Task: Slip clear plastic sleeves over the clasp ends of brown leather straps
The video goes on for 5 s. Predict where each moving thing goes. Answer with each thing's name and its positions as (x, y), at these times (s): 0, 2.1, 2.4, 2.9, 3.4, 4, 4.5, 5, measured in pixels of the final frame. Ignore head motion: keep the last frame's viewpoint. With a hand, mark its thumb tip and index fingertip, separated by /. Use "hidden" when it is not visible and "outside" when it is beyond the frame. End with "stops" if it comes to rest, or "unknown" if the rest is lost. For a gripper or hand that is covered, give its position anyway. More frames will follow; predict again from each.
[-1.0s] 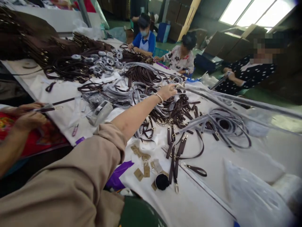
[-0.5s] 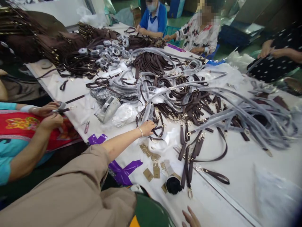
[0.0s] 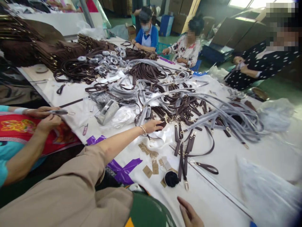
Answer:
brown leather strap with gold clasps: (163, 125) (228, 222) (222, 212) (193, 205) (187, 217) outside outside hidden
clear plastic sleeve: hidden (158, 138) (155, 137) (177, 201) (175, 208) outside outside outside
left hand: (162, 128)/(163, 127) (163, 151)/(162, 146) (155, 144)/(156, 145) (167, 204)/(171, 205) (190, 204)/(186, 202) outside outside outside
right hand: (181, 206)/(179, 199) outside outside/(215, 225) (188, 200)/(183, 196) (172, 226)/(171, 225) outside outside unknown

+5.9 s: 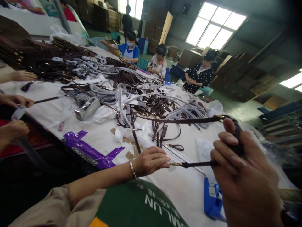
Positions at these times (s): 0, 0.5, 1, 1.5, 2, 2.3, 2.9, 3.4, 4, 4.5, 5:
brown leather strap with gold clasps: (208, 120) (203, 126) (178, 136) (174, 140) (172, 144) (161, 154) (165, 150) (163, 146) (159, 144) (160, 147) (158, 149)
clear plastic sleeve: (171, 166) (167, 164) (155, 158) (154, 161) (154, 158) (148, 165) (153, 156) (151, 151) (145, 152) (147, 156) (149, 155)
left hand: (168, 167)/(171, 160) (168, 164)/(172, 162) (160, 155)/(162, 155) (161, 155)/(164, 155) (159, 154)/(160, 155) (154, 158)/(157, 158) (150, 154)/(154, 156) (149, 155)/(148, 154) (148, 155)/(147, 158) (146, 158)/(150, 158) (148, 155)/(148, 158)
right hand: (246, 133)/(228, 123) (211, 143)/(203, 134) (174, 145)/(168, 138) (167, 150)/(164, 141) (170, 147)/(165, 142) (161, 157)/(155, 148) (165, 151)/(162, 145) (163, 149)/(160, 144) (158, 147)/(154, 143) (161, 151)/(156, 146) (155, 153)/(153, 149)

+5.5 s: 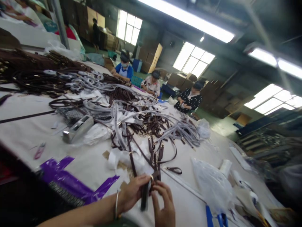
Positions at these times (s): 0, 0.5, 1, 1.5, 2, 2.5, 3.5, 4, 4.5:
brown leather strap with gold clasps: (155, 176) (154, 180) (153, 184) (154, 182) (155, 179) (167, 178) (186, 204) outside hidden
clear plastic sleeve: (145, 194) (145, 197) (144, 201) (141, 208) (146, 198) (150, 195) outside (145, 207) (140, 213)

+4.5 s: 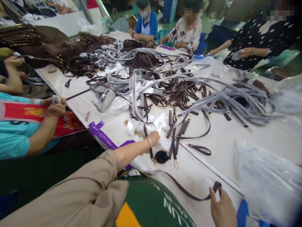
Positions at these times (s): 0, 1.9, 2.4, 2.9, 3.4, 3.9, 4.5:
clear plastic sleeve: (157, 129) (150, 167) (152, 169) (145, 168) (87, 104) (115, 97) (154, 168)
brown leather strap with gold clasps: (180, 135) (180, 135) (180, 135) (180, 135) (180, 135) (179, 134) (185, 165)
left hand: (159, 142)/(159, 139) (158, 163)/(159, 166) (157, 163)/(152, 172) (147, 160)/(147, 160) (86, 103)/(85, 99) (107, 88)/(109, 87) (155, 173)/(152, 174)

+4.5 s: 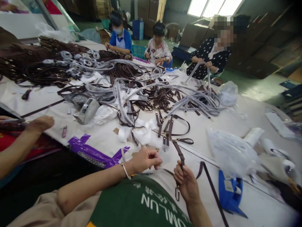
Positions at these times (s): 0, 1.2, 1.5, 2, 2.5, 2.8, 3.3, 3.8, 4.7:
clear plastic sleeve: (161, 158) (195, 181) (194, 180) (195, 181) (196, 180) (207, 179) (196, 177) (185, 174) (191, 176)
brown leather strap with gold clasps: (180, 154) (251, 152) (242, 149) (226, 153) (234, 160) (245, 166) (199, 164) (233, 160) (215, 166)
left hand: (163, 161)/(160, 164) (196, 189)/(195, 184) (194, 185)/(193, 182) (196, 184)/(194, 179) (200, 179)/(196, 179) (216, 185)/(210, 179) (201, 183)/(193, 186) (187, 173)/(186, 172) (197, 176)/(195, 177)
right hand: (182, 167)/(178, 164) (284, 185)/(272, 170) (268, 172)/(260, 162) (234, 173)/(228, 166) (235, 180)/(228, 173) (246, 185)/(239, 177) (216, 168)/(197, 164) (218, 169)/(210, 162) (202, 177)/(200, 162)

